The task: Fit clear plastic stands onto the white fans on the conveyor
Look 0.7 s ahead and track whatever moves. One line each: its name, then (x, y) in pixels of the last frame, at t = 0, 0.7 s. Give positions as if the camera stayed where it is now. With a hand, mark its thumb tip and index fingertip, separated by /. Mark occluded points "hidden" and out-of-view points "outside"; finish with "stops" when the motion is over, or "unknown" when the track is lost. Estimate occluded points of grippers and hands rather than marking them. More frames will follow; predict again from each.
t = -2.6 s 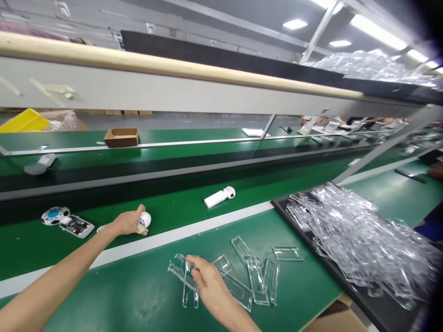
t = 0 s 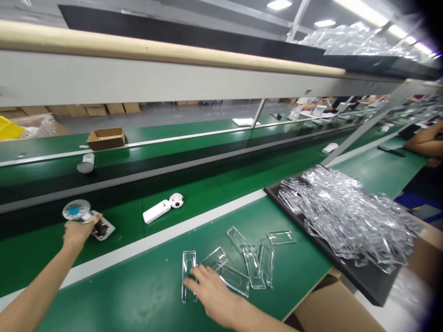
white handheld fan with soccer-ball head: (89, 219) (41, 242)
white handheld fan with soccer-ball head: (163, 208) (152, 209)
clear plastic stand: (189, 275) (188, 236)
left hand: (105, 210)/(87, 212) (163, 193)/(157, 189)
right hand: (201, 295)/(186, 282) (188, 226)/(185, 219)

